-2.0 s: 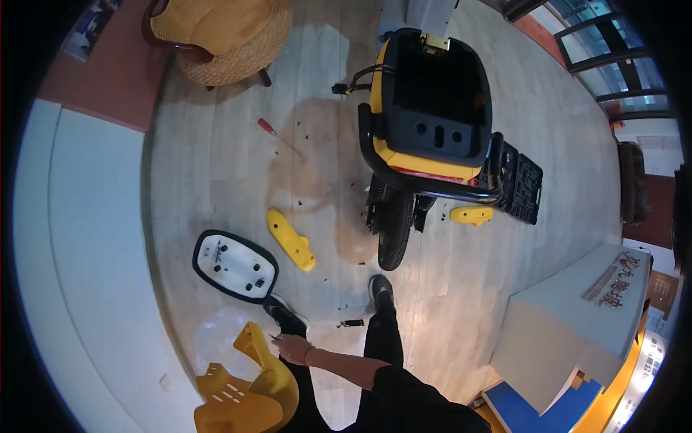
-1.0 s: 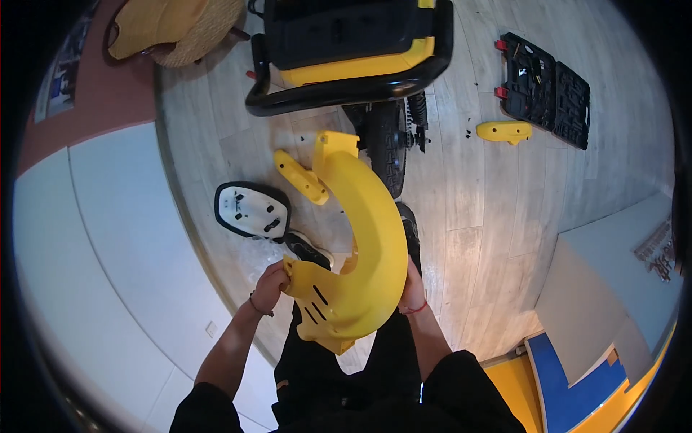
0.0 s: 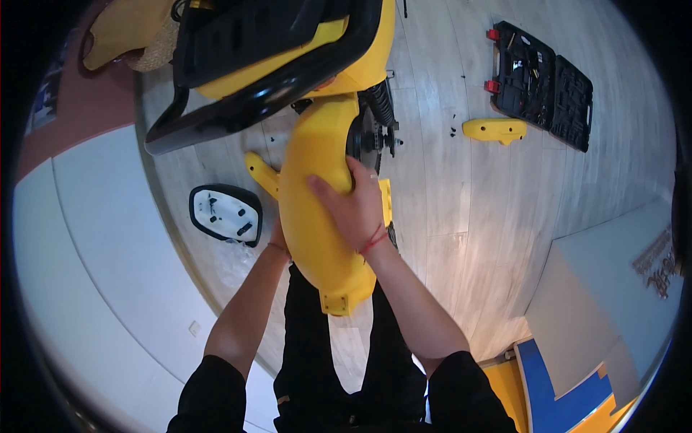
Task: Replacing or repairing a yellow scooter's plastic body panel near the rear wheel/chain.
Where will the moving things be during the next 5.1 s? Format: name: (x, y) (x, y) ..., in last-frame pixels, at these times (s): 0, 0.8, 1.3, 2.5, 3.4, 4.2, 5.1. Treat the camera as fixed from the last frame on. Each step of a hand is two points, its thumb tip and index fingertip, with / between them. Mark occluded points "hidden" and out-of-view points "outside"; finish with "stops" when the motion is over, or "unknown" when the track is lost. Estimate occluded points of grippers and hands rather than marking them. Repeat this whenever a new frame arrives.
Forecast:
yellow plastic rear fender with vent slots: (322, 216) (340, 184) (337, 164) (325, 172) (330, 161) (353, 165) (361, 158)
metal screwdriver bit: hidden hidden hidden (368, 218) hidden (407, 228) (419, 327)
left hand: (297, 204)/(312, 197) (302, 174)/(309, 167) (330, 190)/(295, 156) (324, 124)/(296, 102) (337, 120)/(302, 89) (346, 112)/(308, 81) (300, 347)/(280, 342)
right hand: (314, 183)/(344, 161) (318, 134)/(349, 124) (349, 174)/(371, 156) (361, 212)/(357, 221) (365, 196)/(361, 205) (395, 230)/(398, 227) (416, 331)/(410, 326)

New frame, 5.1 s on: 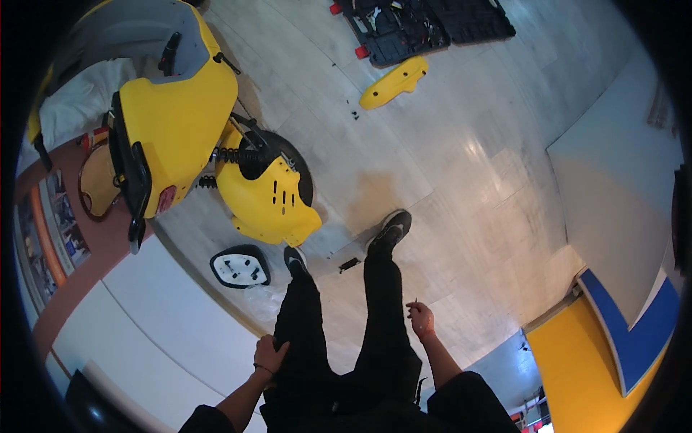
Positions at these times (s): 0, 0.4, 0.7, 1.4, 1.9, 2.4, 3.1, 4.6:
small black screw: (333, 64) (333, 64) (333, 64) (333, 64) (333, 64) (333, 64) (317, 107) (264, 100)
metal screwdriver bit: (415, 303) (455, 280) (433, 207) (384, 129) (387, 150) (387, 142) (328, 107) (275, 109)
left hand: (289, 344)/(277, 344) (322, 364)/(313, 365) (345, 278)/(334, 284) (358, 118)/(357, 120) (333, 115)/(333, 117) (342, 78)/(339, 78) (319, 121)/(323, 120) (265, 125)/(267, 120)
right hand: (412, 308)/(407, 305) (455, 286)/(455, 281) (437, 210)/(435, 211) (387, 128)/(385, 132) (391, 149)/(388, 153) (391, 142)/(387, 145) (329, 109)/(326, 106) (284, 109)/(279, 103)

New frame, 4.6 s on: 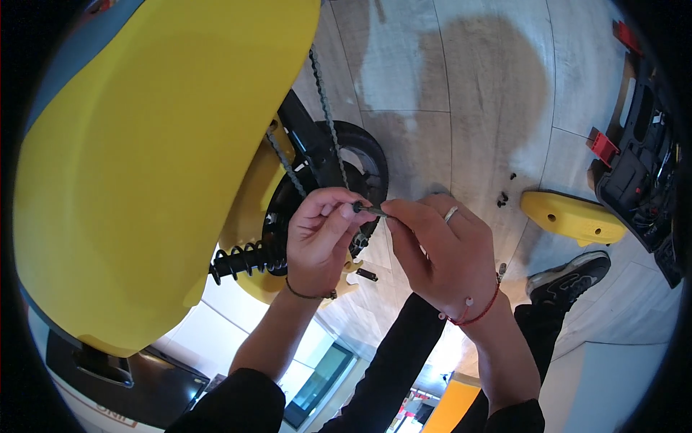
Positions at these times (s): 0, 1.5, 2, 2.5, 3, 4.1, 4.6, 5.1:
yellow plastic rear fender with vent slots: (265, 284) (291, 283) (292, 290) (294, 290) (306, 287) (271, 297) stops
small black screw: (357, 207) hidden hidden hidden hidden (334, 272) (335, 275) (318, 221)
metal screwdriver bit: (375, 211) (295, 125) (290, 135) (294, 134) (378, 246) (343, 274) (343, 277) (344, 207)
left hand: (337, 207)/(345, 194) (275, 210)/(253, 156) (266, 213)/(247, 160) (261, 213)/(245, 156) (285, 247)/(267, 200) (247, 283)/(223, 254) (251, 285)/(230, 259) (253, 291)/(231, 260)
right hand: (396, 230)/(395, 204) (303, 134)/(303, 125) (300, 141)/(301, 133) (301, 140)/(301, 135) (377, 251)/(375, 245) (342, 279)/(342, 271) (341, 282)/(341, 272) (349, 215)/(349, 206)

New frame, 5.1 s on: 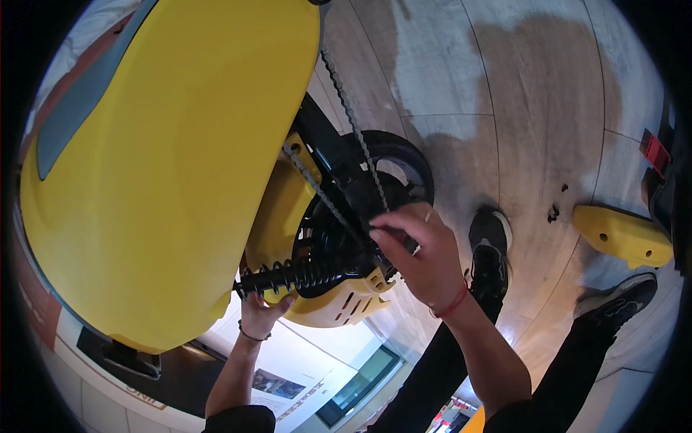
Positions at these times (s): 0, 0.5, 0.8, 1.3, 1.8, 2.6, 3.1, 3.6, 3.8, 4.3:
yellow plastic rear fender with vent slots: (311, 307) (314, 309) (317, 310) (320, 310) (318, 309) (325, 312) stops
small black screw: (347, 236) (308, 142) hidden hidden hidden hidden hidden hidden hidden hidden
metal screwdriver bit: (374, 226) (321, 143) (303, 144) hidden hidden hidden hidden hidden hidden hidden
left hand: (290, 300)/(269, 270) (291, 300)/(271, 271) (294, 301)/(278, 280) (299, 304)/(286, 288) (301, 302)/(290, 287) (302, 305)/(286, 290) (303, 308)/(290, 286) (301, 308)/(287, 286) (302, 307)/(285, 282) (305, 313)/(279, 283)
right hand: (379, 236)/(380, 226) (327, 150)/(329, 142) (313, 154)/(314, 145) (317, 160)/(316, 151) (320, 159)/(319, 143) (322, 162)/(322, 150) (327, 157)/(322, 150) (316, 148)/(313, 140) (316, 139)/(305, 133) (335, 141)/(321, 133)

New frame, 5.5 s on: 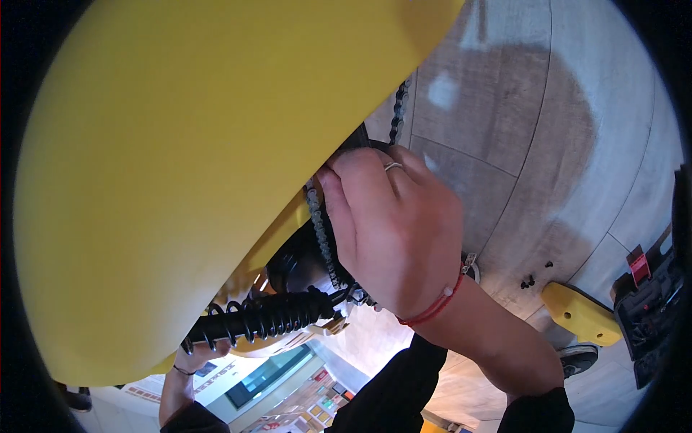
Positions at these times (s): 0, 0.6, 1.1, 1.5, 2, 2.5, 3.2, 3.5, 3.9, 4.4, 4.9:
yellow plastic rear fender with vent slots: (270, 344) (266, 345) (271, 342) (268, 337) (266, 332) (265, 334) (272, 327) (264, 317) stops
left hand: (225, 336)/(220, 323) (229, 348)/(204, 305) (235, 343)/(210, 300) (238, 329)/(210, 286) (239, 323)/(214, 283) (241, 325)/(220, 286) (252, 312)/(229, 265) (244, 303)/(228, 264) (247, 304)/(235, 267) (248, 302)/(231, 264) (252, 303)/(232, 262)
right hand: (340, 182)/(344, 176) (336, 183)/(345, 179) (347, 169)/(358, 160) (365, 158)/(365, 145) (354, 140)/(341, 126) (366, 203)/(361, 187) (383, 165)/(377, 141) (298, 224)/(317, 179) (282, 212)/(300, 182) (279, 207)/(287, 184) (305, 189)/(312, 172)

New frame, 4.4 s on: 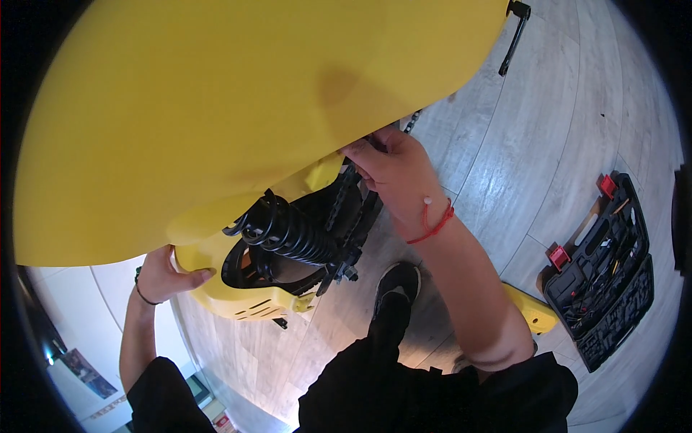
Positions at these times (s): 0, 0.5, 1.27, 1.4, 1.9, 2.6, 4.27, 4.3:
yellow plastic rear fender with vent slots: (225, 299) (233, 295) (236, 291) (238, 288) (229, 299) (227, 295) (245, 299) (246, 299)
metal screwdriver bit: hidden hidden (441, 152) (437, 155) (424, 146) hidden hidden hidden
left hand: (210, 273)/(201, 225) (218, 272)/(208, 220) (217, 246)/(208, 201) (217, 238)/(206, 194) (207, 244)/(193, 192) (205, 259)/(188, 208) (225, 271)/(206, 212) (228, 274)/(208, 212)
right hand: (348, 142)/(342, 136) (360, 141)/(354, 138) (434, 171)/(426, 162) (435, 172)/(424, 164) (423, 160)/(410, 154) (376, 108)/(371, 90) (384, 126)/(387, 108) (386, 126)/(389, 107)

